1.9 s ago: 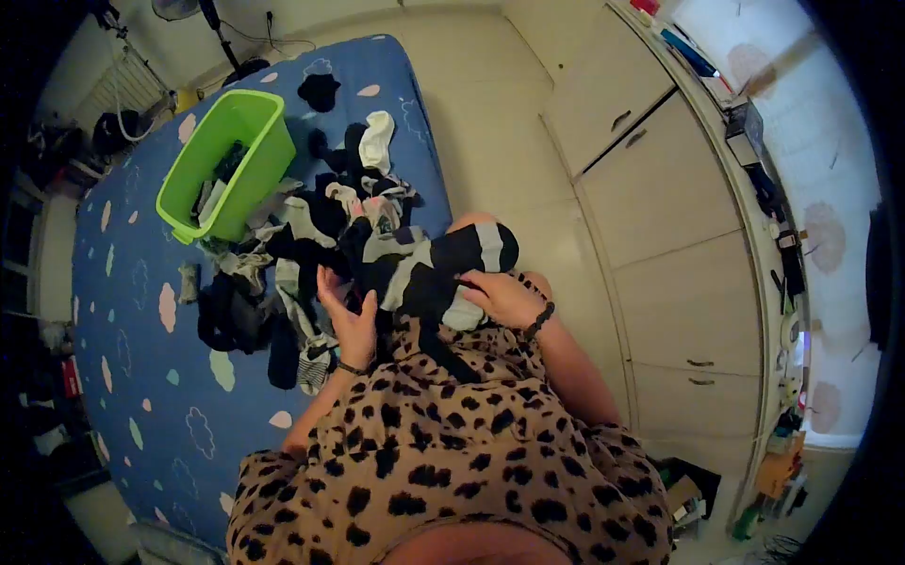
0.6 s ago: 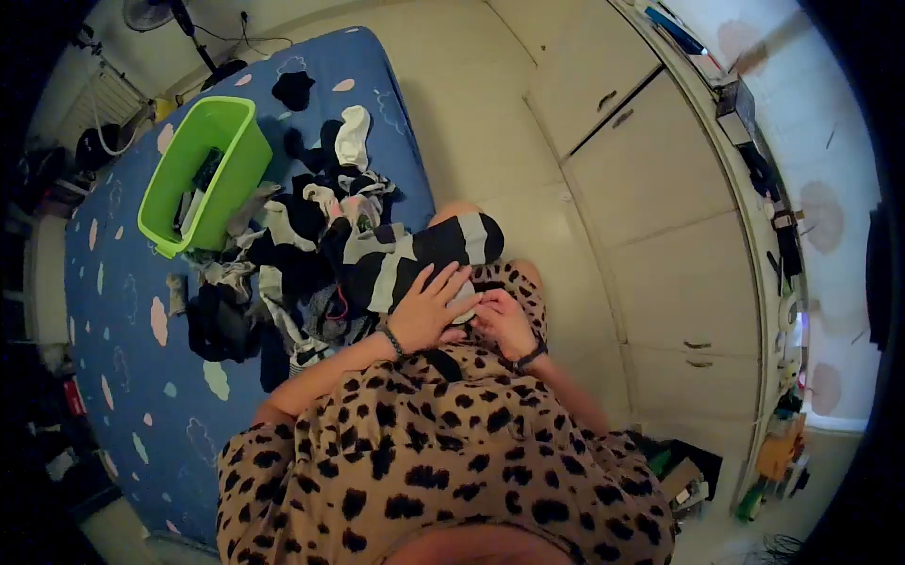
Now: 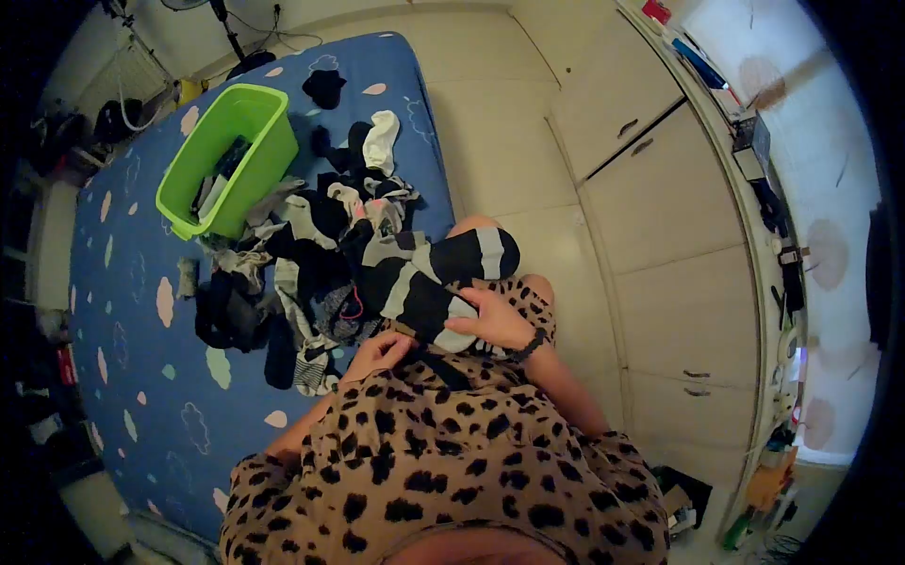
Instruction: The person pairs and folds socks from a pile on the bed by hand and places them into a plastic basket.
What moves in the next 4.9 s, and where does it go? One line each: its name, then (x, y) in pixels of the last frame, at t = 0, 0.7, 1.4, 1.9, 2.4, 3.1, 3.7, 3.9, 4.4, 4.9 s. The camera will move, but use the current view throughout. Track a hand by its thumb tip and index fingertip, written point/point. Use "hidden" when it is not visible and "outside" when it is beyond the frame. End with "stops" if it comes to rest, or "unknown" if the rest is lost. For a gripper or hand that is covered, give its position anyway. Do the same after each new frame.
black and grey sock: (420, 302) (455, 280) (455, 257) (448, 260) (469, 255) (467, 252) (460, 256) (463, 256) (519, 214) (520, 192)
black and grey sock: (452, 257) (523, 252) hidden hidden hidden hidden hidden hidden (439, 217) (439, 217)
left hand: (408, 339)/(413, 345) (415, 286)/(437, 261) (421, 242)/(429, 237) (430, 256)/(432, 236) (452, 219)/(473, 187) (446, 212)/(436, 224) (429, 215)/(422, 198) (417, 191)/(418, 191) (428, 170)/(441, 174) (415, 200)/(422, 179)
right hand: (451, 323)/(457, 299) (521, 268)/(501, 250) (519, 246)/(522, 244) (508, 242)/(508, 241) (498, 315)/(521, 285) (509, 304)/(512, 293) (498, 318)/(497, 297) (504, 319)/(499, 293) (610, 265)/(595, 243) (633, 230)/(619, 213)

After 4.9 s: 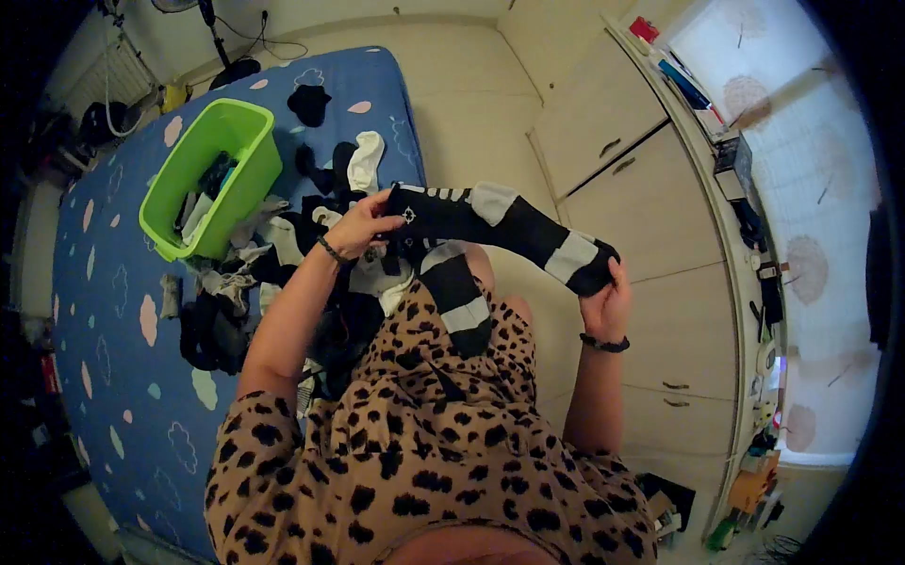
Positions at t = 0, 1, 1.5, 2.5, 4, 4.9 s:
black and grey sock: (506, 222) (480, 298) (479, 298) (468, 144) (450, 280) (486, 191)
black and grey sock: (451, 287) (451, 287) (451, 287) (451, 287) (452, 302) (484, 235)
left hand: (404, 227)/(410, 206) (417, 270)/(428, 267) (418, 284)/(410, 283) (392, 262)/(400, 264) (426, 254)/(417, 229) (479, 147)/(483, 139)
right hand: (614, 257)/(601, 241) (557, 283)/(554, 274) (557, 283)/(553, 275) (508, 200)/(489, 190) (478, 359)/(472, 341) (556, 153)/(562, 133)

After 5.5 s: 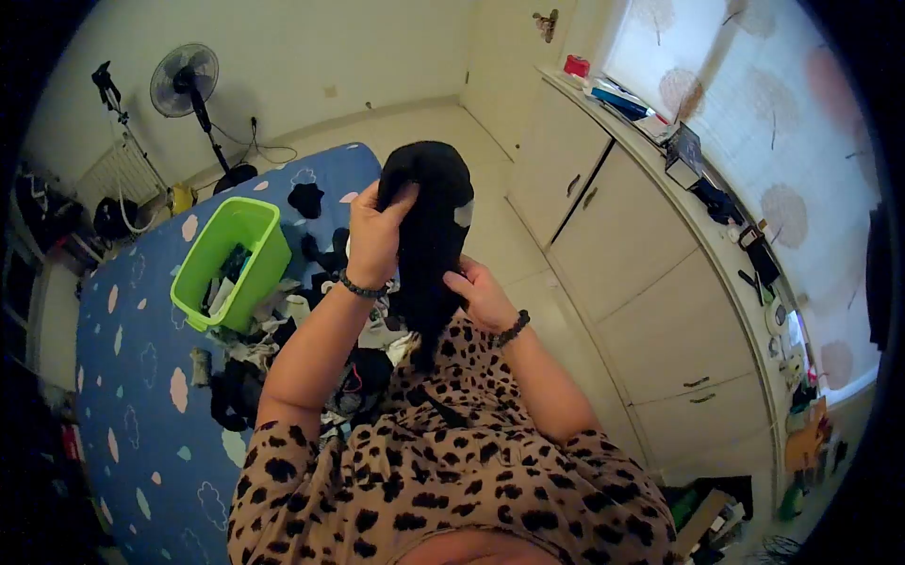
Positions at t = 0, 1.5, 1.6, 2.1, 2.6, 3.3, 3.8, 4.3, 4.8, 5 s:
black and grey sock: (428, 233) (445, 336) (444, 335) (450, 319) (431, 325) (434, 328) (436, 333) (442, 333) stops
black and grey sock: (428, 261) (446, 343) (444, 343) (441, 351) (441, 351) (441, 351) (441, 351) (442, 344) (443, 336) (442, 337)
left hand: (413, 186)/(419, 175) (433, 406)/(446, 389) (438, 405)/(450, 389) (426, 334)/(422, 317) (418, 307)/(427, 300) (418, 322)/(423, 315) (422, 319)/(423, 317) (439, 306)/(438, 306) (427, 293)/(432, 291) (432, 297)/(441, 294)
right hand: (439, 282)/(433, 254) (473, 302)/(472, 311) (466, 298)/(471, 309) (467, 296)/(465, 287) (448, 312)/(448, 305) (454, 312)/(456, 311) (449, 321)/(452, 316) (459, 308)/(459, 307) (461, 297)/(461, 296) (455, 294)/(458, 290)

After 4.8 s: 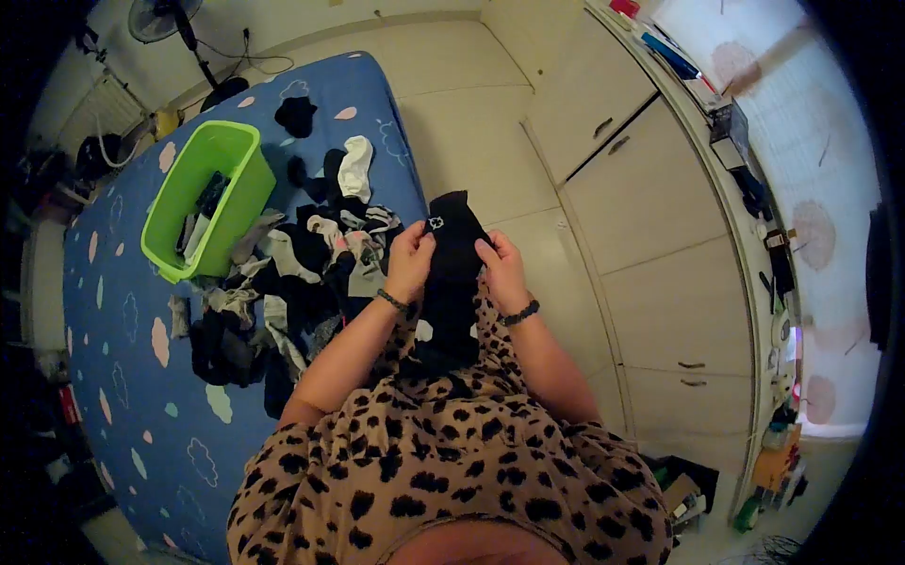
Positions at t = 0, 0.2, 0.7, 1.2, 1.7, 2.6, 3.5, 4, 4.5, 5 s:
black and grey sock: (452, 275) (452, 281) (453, 288) (456, 268) (459, 261) (459, 287) (457, 288) (465, 300) (459, 297) (460, 293)
black and grey sock: (451, 292) (451, 295) (452, 299) (456, 285) (460, 276) (461, 301) (458, 298) (466, 307) (460, 302) (461, 299)
left hand: (434, 236)/(440, 234) (440, 242)/(451, 239) (457, 233)/(448, 213) (446, 191)/(427, 170) (446, 262)/(428, 237) (444, 268)/(431, 278) (436, 253)/(438, 235) (427, 333)/(470, 324) (416, 348)/(446, 341) (434, 330)/(428, 314)
right hand: (474, 245)/(474, 244) (469, 243)/(473, 239) (467, 240)/(468, 219) (470, 209)/(470, 210) (477, 210)/(466, 202) (456, 245)/(462, 230) (481, 294)/(491, 290) (475, 337)/(476, 339) (475, 352)/(457, 336) (463, 334)/(474, 304)

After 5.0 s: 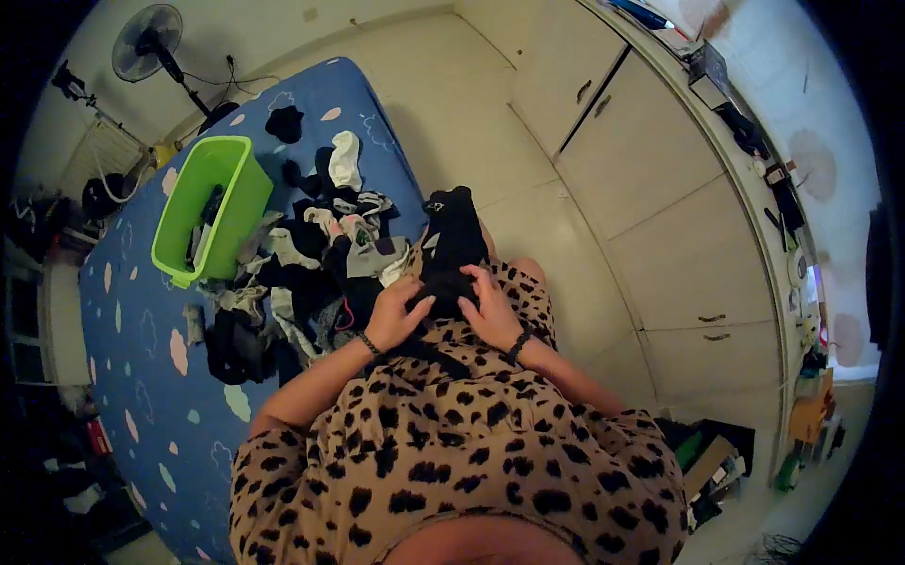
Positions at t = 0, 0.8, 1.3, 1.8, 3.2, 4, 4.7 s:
black and grey sock: (451, 261) (454, 245) (448, 238) (442, 226) (441, 213) (443, 209) (417, 197)
black and grey sock: (451, 266) (454, 247) (448, 241) (442, 226) (441, 213) (443, 209) (417, 197)
left hand: (430, 301)/(422, 287) (441, 281)/(438, 269) (437, 230)/(426, 227) (443, 272)/(447, 266) (433, 214)/(429, 214) (440, 201)/(436, 193) (421, 217)/(399, 204)
right hand: (459, 303)/(467, 272) (461, 289)/(464, 271) (451, 289)/(448, 275) (454, 266)/(451, 255) (448, 242)/(445, 218) (447, 196)/(451, 186) (419, 213)/(435, 176)

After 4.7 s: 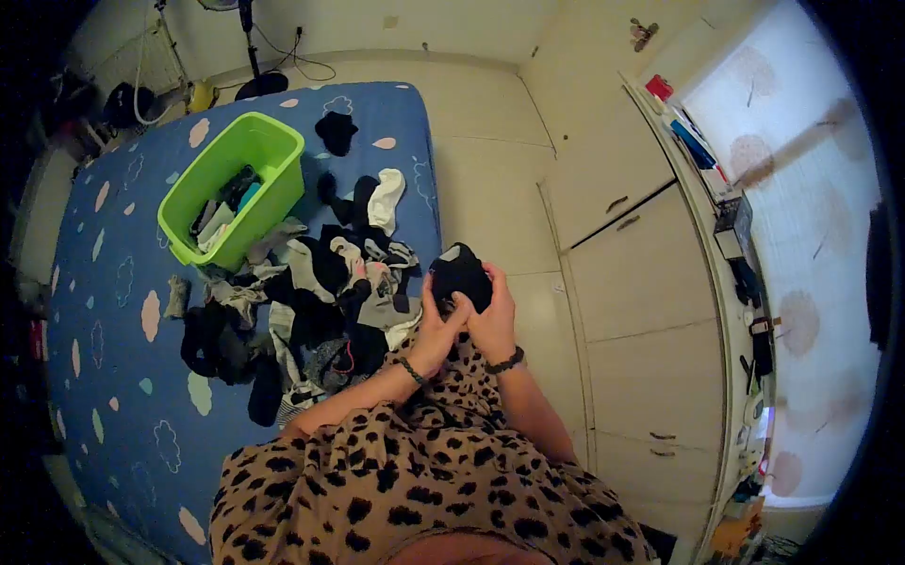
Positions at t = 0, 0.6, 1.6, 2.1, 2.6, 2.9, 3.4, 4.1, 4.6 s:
black and grey sock: (461, 278) (472, 309) (476, 323) (463, 323) (429, 367) (385, 316) (324, 257) (271, 200) (275, 209)
black and grey sock: (461, 278) (472, 309) (476, 323) (463, 323) (429, 367) (385, 316) (324, 257) (271, 200) (275, 209)
left hand: (463, 300)/(439, 276) (461, 313)/(451, 296) (452, 325)/(440, 320) (432, 315)/(425, 302) (420, 399)/(428, 343) (389, 337)/(362, 290) (315, 287)/(306, 226) (276, 212)/(262, 214) (264, 217)/(270, 196)
right hand: (459, 295)/(484, 265) (484, 333)/(493, 291) (489, 348)/(501, 315) (468, 335)/(489, 304) (443, 356)/(436, 326) (396, 343)/(407, 285) (328, 277)/(330, 236) (371, 270)/(369, 254) (368, 281)/(363, 270)

